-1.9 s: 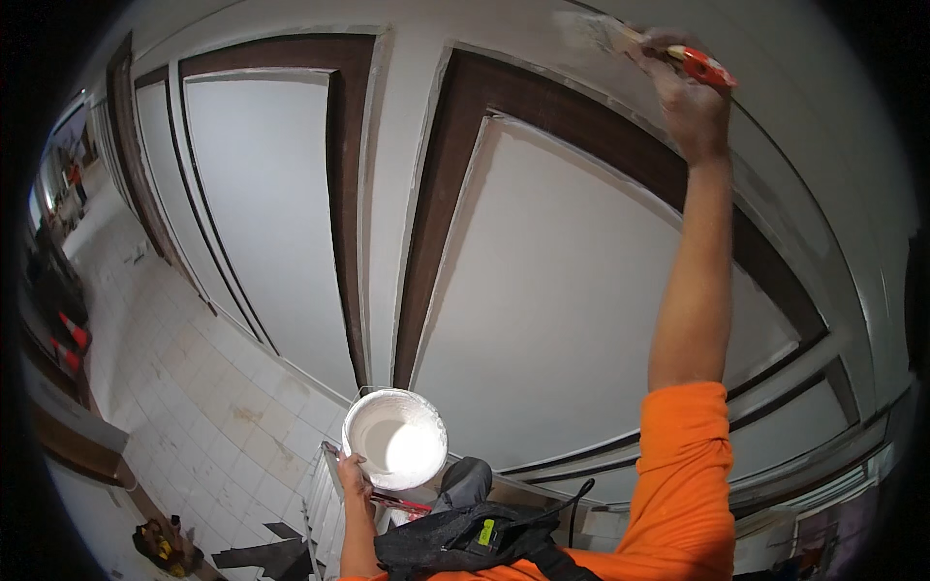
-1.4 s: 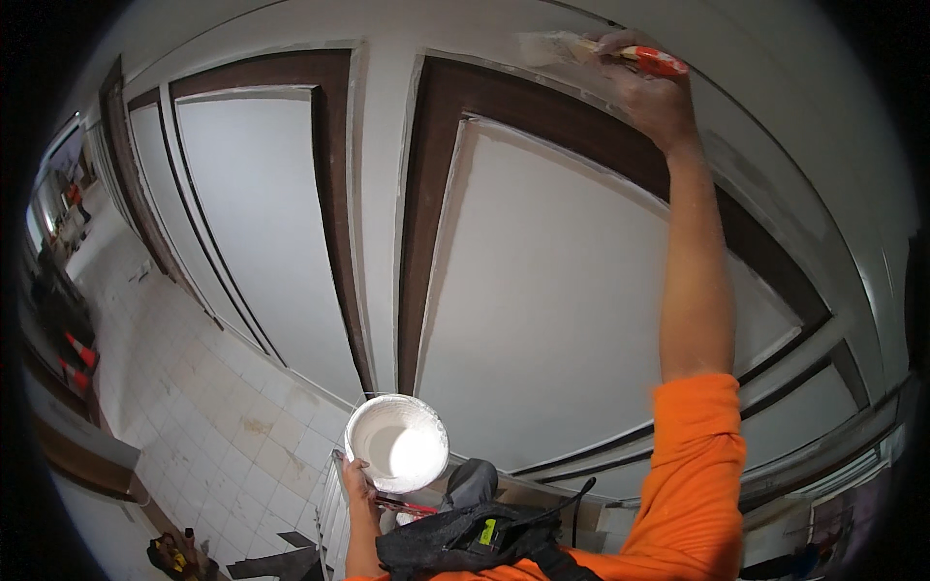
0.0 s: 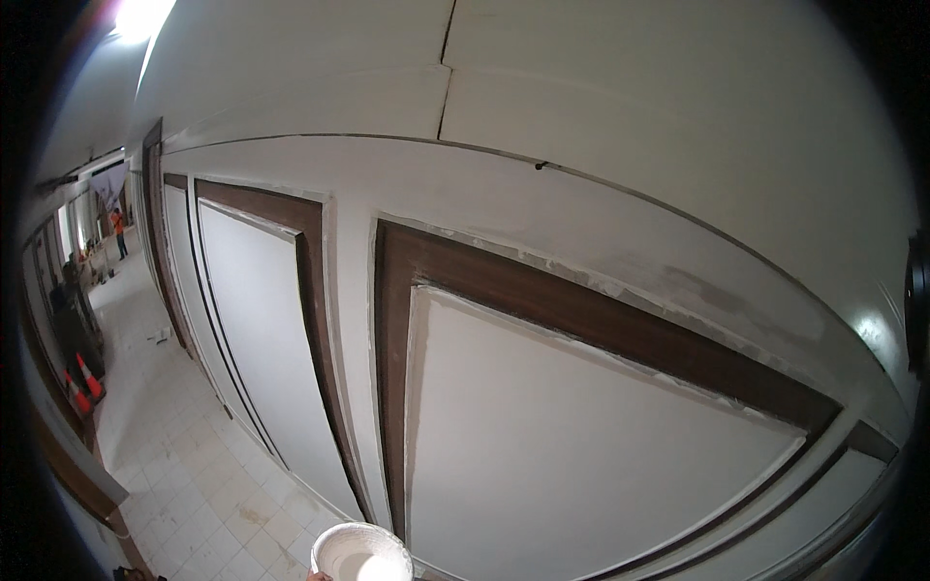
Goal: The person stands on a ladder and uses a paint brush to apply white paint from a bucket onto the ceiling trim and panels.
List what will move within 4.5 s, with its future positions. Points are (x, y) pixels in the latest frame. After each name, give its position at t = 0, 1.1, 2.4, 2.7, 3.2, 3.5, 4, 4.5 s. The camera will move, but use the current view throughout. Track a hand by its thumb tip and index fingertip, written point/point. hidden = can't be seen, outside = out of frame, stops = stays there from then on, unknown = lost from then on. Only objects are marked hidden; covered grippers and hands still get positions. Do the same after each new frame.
white paint bucket: (362, 564) (348, 560) (354, 557) (359, 557) (425, 560) (427, 562) (426, 561) (434, 565)
paint brush with orange-tipped handle: hidden hidden hidden (533, 579) (469, 574) (450, 570) (456, 565) (497, 558)
left hand: (327, 566)/(327, 550) (318, 564)/(320, 549) (321, 563)/(322, 551) (320, 568)/(319, 555) (383, 571)/(380, 542) stops
right hand: (543, 568)/(546, 571) outside (535, 580)/outside (535, 577)/outside (472, 576)/(473, 569) (444, 574)/(444, 567) (450, 567)/(454, 562) (494, 559)/(498, 552)

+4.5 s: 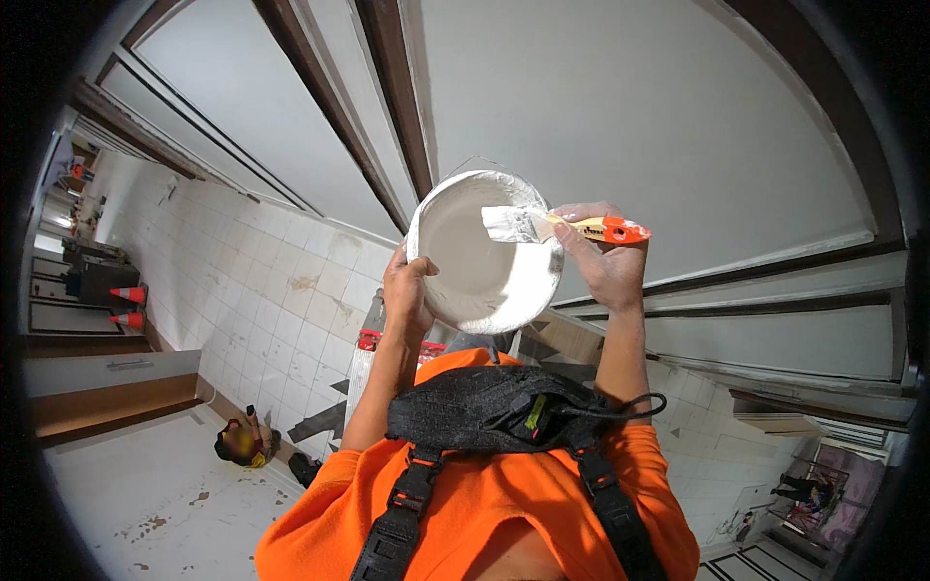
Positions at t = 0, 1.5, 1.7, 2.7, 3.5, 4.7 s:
paint brush with orange-tipped handle: (564, 227) (553, 243) (557, 247) (637, 157) hidden hidden
right hand: (560, 228)/(565, 217) (574, 232)/(563, 237) (583, 238)/(573, 243) (662, 184)/(665, 165) unknown

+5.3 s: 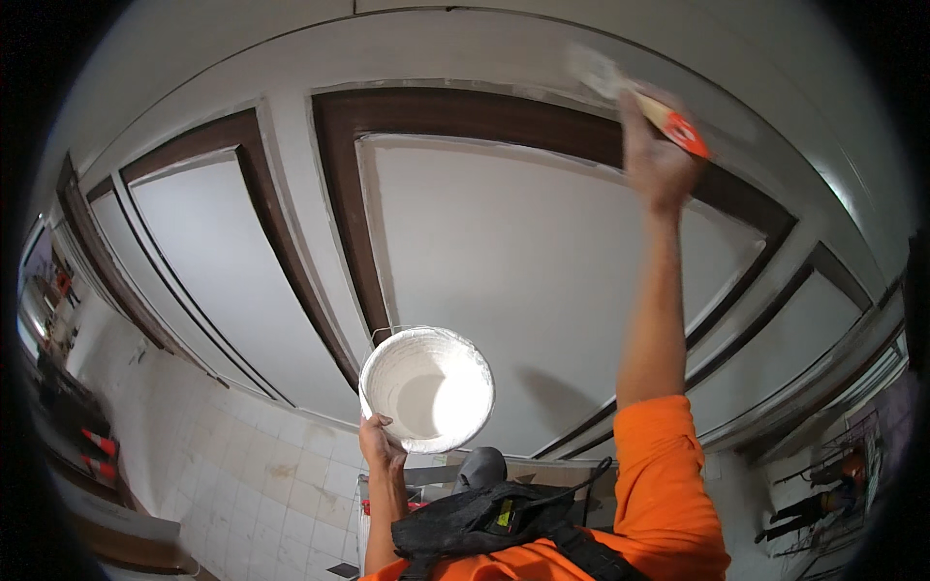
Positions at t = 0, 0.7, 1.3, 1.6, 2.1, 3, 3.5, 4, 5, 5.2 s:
paint brush with orange-tipped handle: (636, 99) (680, 129) (619, 116) (502, 73) (719, 112) (530, 68) (490, 45) (400, 50) (571, 64) (648, 91)
right hand: (623, 93)/(630, 91) (673, 129)/(681, 124) (625, 131)/(613, 106) (513, 76)/(498, 67) (704, 115)/(707, 108) (517, 70)/(534, 65) (481, 42)/(489, 42) (387, 48)/(396, 44) (559, 63)/(566, 63) (629, 87)/(634, 85)

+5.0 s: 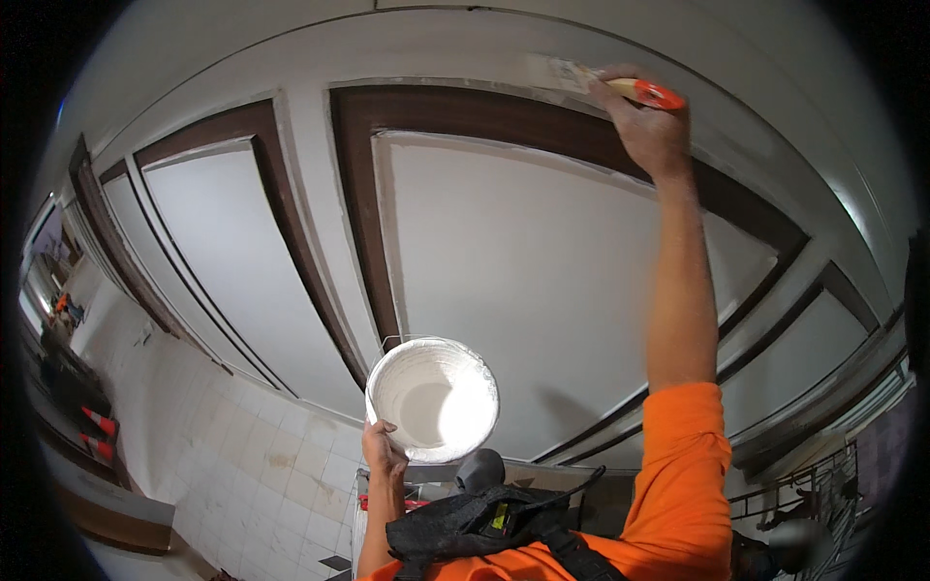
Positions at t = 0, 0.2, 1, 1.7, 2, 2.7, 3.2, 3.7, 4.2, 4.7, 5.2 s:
white paint bucket: (432, 399) (433, 398) (435, 397) (436, 397) (438, 395) (439, 397) (438, 403) (438, 404) (437, 397) (435, 387) (475, 402)
paint brush with orange-tipped handle: (606, 83) (683, 117) (530, 46) (562, 63) (603, 78) (423, 41) (441, 36) (424, 31) (592, 67) (724, 207) (508, 402)
left hand: (391, 428)/(381, 402) (390, 422)/(387, 401) (392, 421)/(388, 394) (392, 420)/(386, 394) (392, 416)/(389, 390) (396, 422)/(391, 396) (401, 432)/(391, 405) (402, 433)/(391, 408) (395, 420)/(391, 393) (387, 404)/(392, 383) (428, 407)/(434, 378)
right hand: (594, 81)/(600, 81) (664, 112)/(669, 110) (521, 48)/(530, 42) (553, 67)/(567, 65) (595, 85)/(603, 77) (412, 50)/(427, 50) (432, 44)/(452, 40) (420, 36)/(430, 36) (589, 74)/(594, 65) (726, 219)/(733, 217) (513, 405)/(514, 394)

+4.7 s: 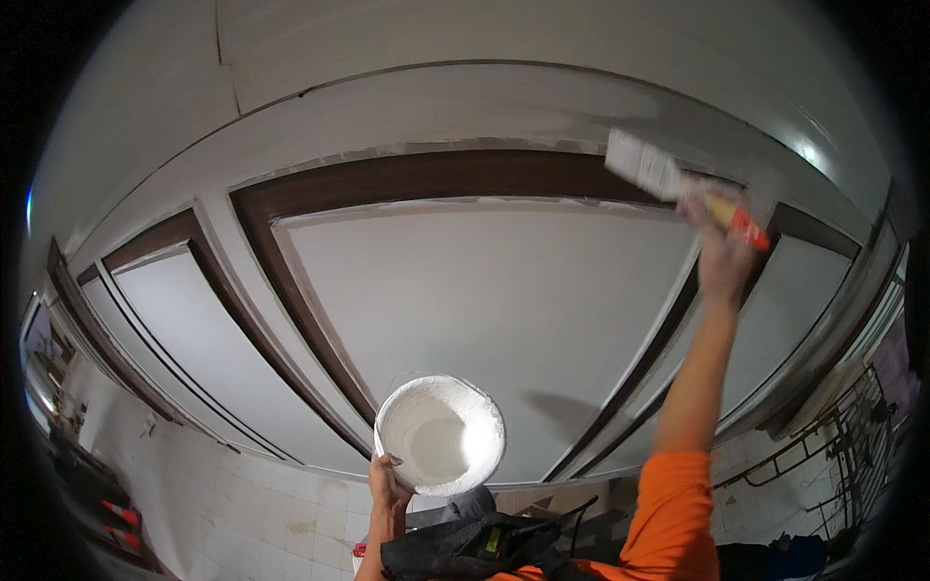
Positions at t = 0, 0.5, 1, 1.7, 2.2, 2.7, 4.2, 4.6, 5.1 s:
white paint bucket: (440, 434) (483, 441) (483, 446) (486, 445) (489, 446) (491, 441) stops
paint brush with orange-tipped handle: (686, 189) (515, 435) (502, 451) (529, 430) (550, 419) (567, 405) (566, 404) (568, 398) (642, 144)
left hand: (396, 460)/(397, 438) (437, 456)/(437, 426) (437, 458)/(439, 429) (442, 460)/(441, 430) (443, 461)/(440, 433) (444, 456)/(442, 428) (445, 450)/(441, 425) (444, 458)/(439, 433) (439, 459)/(438, 434)
right hand: (691, 201)/(698, 196) (520, 437)/(519, 425) (500, 458)/(497, 450) (526, 435)/(529, 428) (554, 423)/(556, 414) (573, 413)/(580, 398) (585, 397)/(582, 403) (587, 389)/(584, 393) (653, 146)/(651, 141)

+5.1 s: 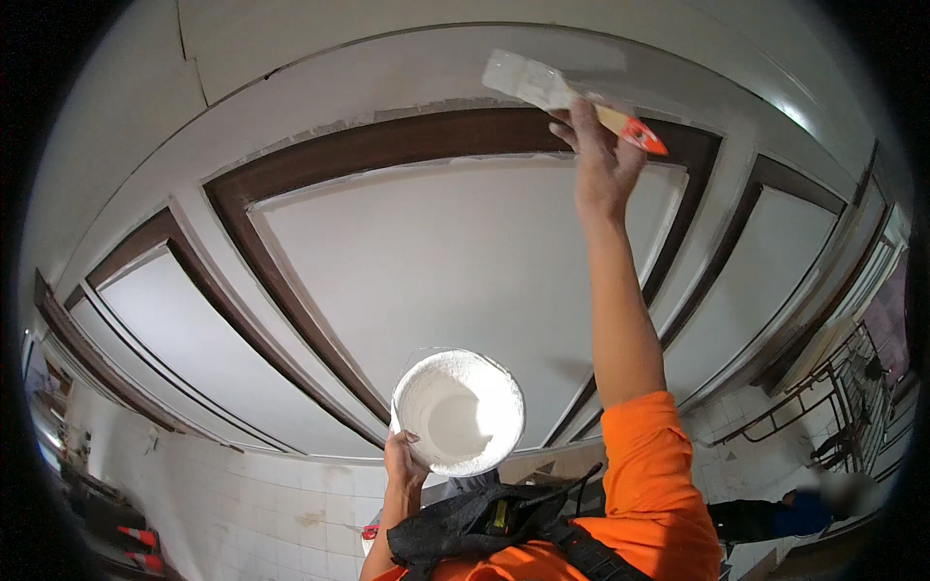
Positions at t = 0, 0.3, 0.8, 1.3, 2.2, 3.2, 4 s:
paint brush with orange-tipped handle: (574, 103) (542, 84) (627, 95) (567, 82) (739, 125) (591, 88) (498, 84)
right hand: (586, 103)/(585, 99) (540, 82)/(542, 77) (622, 97)/(630, 89) (563, 85)/(567, 76) (729, 123)/(734, 123) (581, 89)/(587, 85) (485, 85)/(496, 83)

